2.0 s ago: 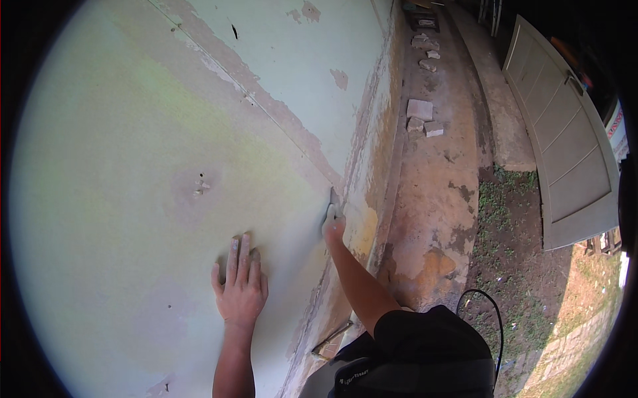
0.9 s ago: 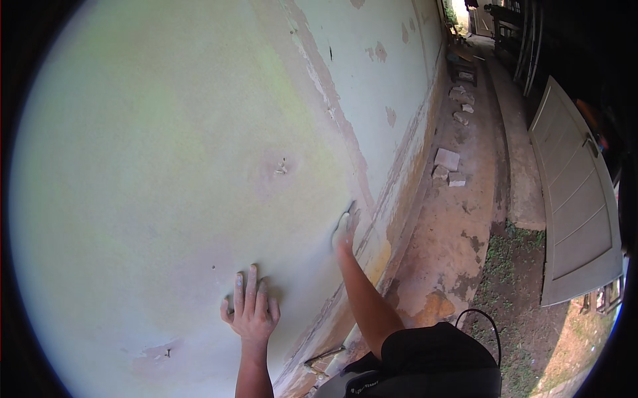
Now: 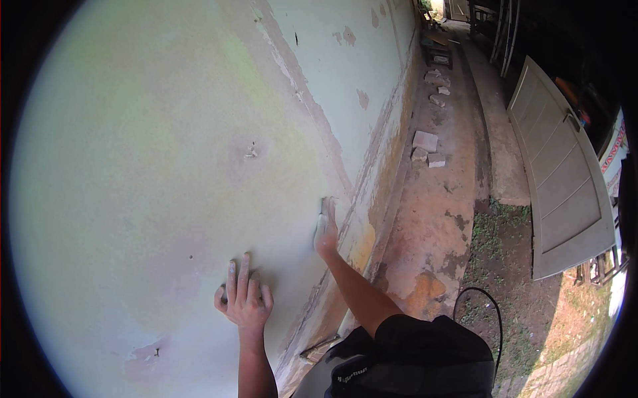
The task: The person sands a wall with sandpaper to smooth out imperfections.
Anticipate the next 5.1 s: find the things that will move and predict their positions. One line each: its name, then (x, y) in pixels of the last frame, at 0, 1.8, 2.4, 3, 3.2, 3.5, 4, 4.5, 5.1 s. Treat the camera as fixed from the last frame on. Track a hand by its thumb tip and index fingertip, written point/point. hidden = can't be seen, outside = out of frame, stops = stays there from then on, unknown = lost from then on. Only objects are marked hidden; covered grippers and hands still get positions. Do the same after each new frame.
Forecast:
folded sheet of sandpaper: (327, 211) (310, 220) (284, 224) (282, 227) (340, 205) (287, 222) (292, 226) (294, 224) (286, 214)
left hand: (253, 282)/(255, 279) (279, 292)/(276, 278) (249, 282)/(250, 256) (253, 282)/(253, 268) (258, 280)/(259, 271) (253, 283)/(254, 279) (252, 282)/(253, 278) (258, 292)/(258, 287) (231, 332)/(231, 330)
right hand: (320, 216)/(323, 201) (309, 224)/(314, 211) (284, 238)/(287, 219) (287, 241)/(288, 223) (333, 210)/(337, 209) (289, 233)/(291, 216) (294, 233)/(297, 221) (288, 237)/(287, 220) (273, 226)/(280, 198)

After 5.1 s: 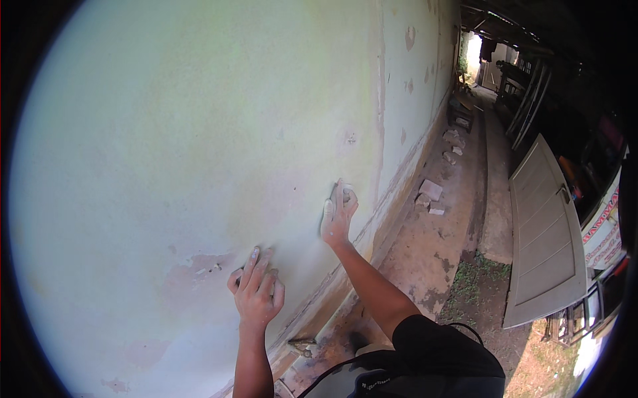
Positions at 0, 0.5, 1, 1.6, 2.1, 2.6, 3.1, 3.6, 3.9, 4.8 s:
folded sheet of sandpaper: (340, 196) (325, 222) (325, 220) (340, 219) (326, 216) (330, 215) (343, 210) (365, 219) (327, 225) (362, 220)
left hand: (271, 280)/(273, 276) (277, 267)/(280, 259) (288, 227)/(303, 207) (300, 218)/(314, 206) (301, 220)/(312, 210) (303, 220)/(310, 211) (304, 222)/(310, 212) (312, 222)/(318, 213) (304, 226)/(311, 216) (309, 231)/(317, 222)
right hand: (326, 202)/(339, 183) (311, 228)/(324, 211) (314, 226)/(323, 208) (331, 222)/(340, 209) (315, 224)/(323, 206) (326, 220)/(332, 206) (340, 210)/(346, 203) (356, 214)/(359, 211) (316, 233)/(326, 216) (354, 218)/(351, 217)

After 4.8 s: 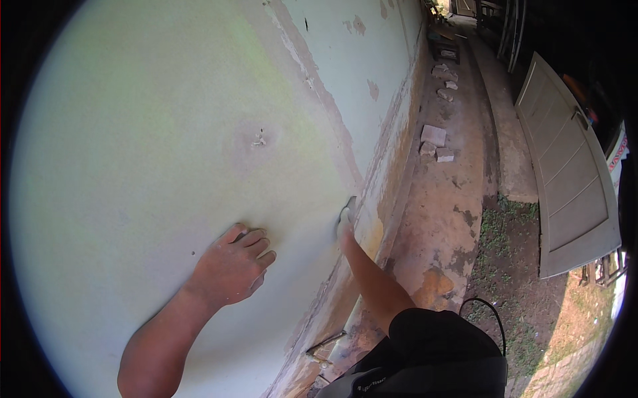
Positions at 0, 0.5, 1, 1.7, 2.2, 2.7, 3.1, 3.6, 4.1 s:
folded sheet of sandpaper: (350, 208) (340, 211) (307, 231) (318, 214) (298, 238) (290, 235) (344, 208) (335, 224) (294, 267)
left hand: (258, 273)/(265, 258) (265, 272)/(271, 256) (260, 273)/(263, 261) (261, 278)/(264, 268) (261, 277)/(263, 269) (252, 269)/(258, 255) (226, 321)/(226, 305) (237, 353)/(236, 343) (233, 340)/(232, 334)
right hand: (339, 210)/(338, 206) (333, 216)/(335, 204) (296, 240)/(306, 217) (313, 214)/(326, 203) (286, 249)/(291, 224) (283, 242)/(293, 218) (329, 209)/(339, 197) (321, 229)/(333, 220) (288, 271)/(299, 254)

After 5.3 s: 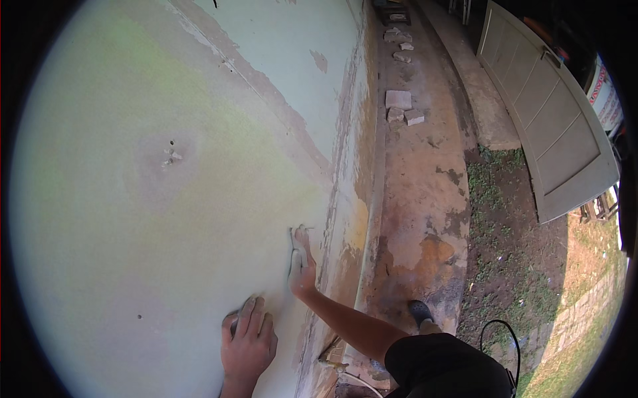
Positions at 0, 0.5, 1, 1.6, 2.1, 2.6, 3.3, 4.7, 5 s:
folded sheet of sandpaper: (300, 241) (298, 258) (307, 246) (307, 257) (324, 211) (332, 197) (328, 205) (300, 250) (319, 201)
left hand: (268, 327)/(266, 321) (266, 314)/(265, 304) (276, 285)/(275, 274) (282, 281)/(280, 268) (282, 276)/(283, 260) (283, 275)/(287, 256) (285, 276)/(286, 260) (278, 279)/(276, 266) (264, 301)/(262, 291)
right hand: (299, 247)/(299, 229) (292, 261)/(293, 242) (302, 247)/(303, 231) (297, 265)/(299, 249) (318, 220)/(321, 208) (326, 205)/(327, 195) (322, 213)/(324, 200) (294, 258)/(294, 239) (315, 208)/(319, 194)

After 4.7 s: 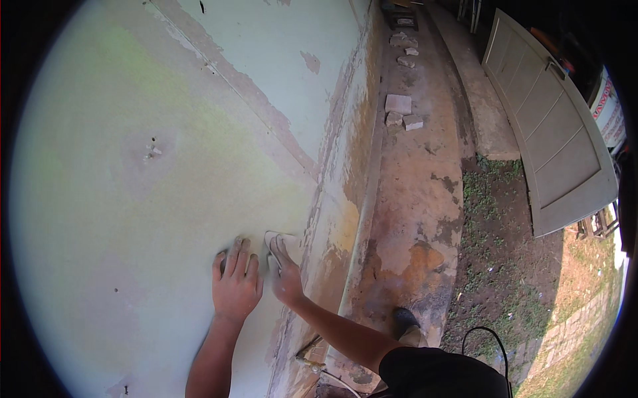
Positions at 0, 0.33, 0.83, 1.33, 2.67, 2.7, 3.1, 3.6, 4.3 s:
folded sheet of sandpaper: (280, 247) (304, 200) (274, 256) (225, 310) (249, 236) (252, 231) (214, 278) (208, 274) (219, 345)
left hand: (254, 274)/(253, 261) (239, 294)/(238, 284) (221, 316)/(216, 300) (204, 364)/(184, 344) (193, 392)/(151, 377) (194, 391)/(151, 378) (199, 376)/(149, 369) (214, 383)/(152, 368) (217, 368)/(183, 351)
right hand: (274, 254)/(275, 236) (299, 206)/(304, 193) (265, 264)/(267, 247) (223, 321)/(215, 299) (229, 251)/(229, 225) (235, 240)/(236, 216) (214, 295)/(202, 278) (211, 294)/(199, 272) (209, 334)/(205, 325)

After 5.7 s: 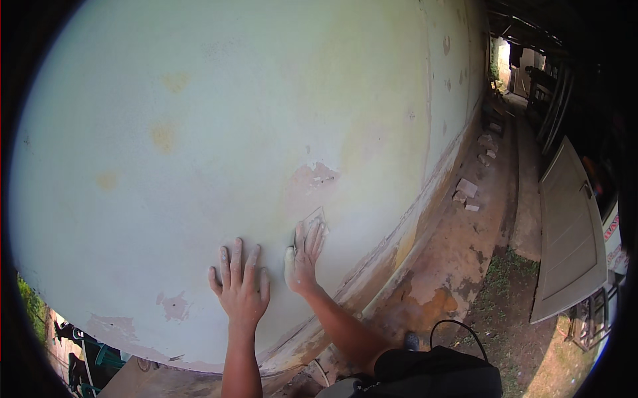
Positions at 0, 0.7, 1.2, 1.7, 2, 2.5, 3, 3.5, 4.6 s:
folded sheet of sandpaper: (312, 229) (355, 196) (338, 211) (347, 193) (360, 182) (357, 201) (322, 224) (384, 198) (378, 205)
right hand: (295, 240)/(309, 214) (342, 197)/(355, 181) (325, 228)/(331, 207) (336, 212)/(341, 191) (345, 185)/(359, 167) (356, 207)/(362, 192) (307, 241)/(319, 218) (375, 201)/(381, 190) (362, 210)/(363, 198)

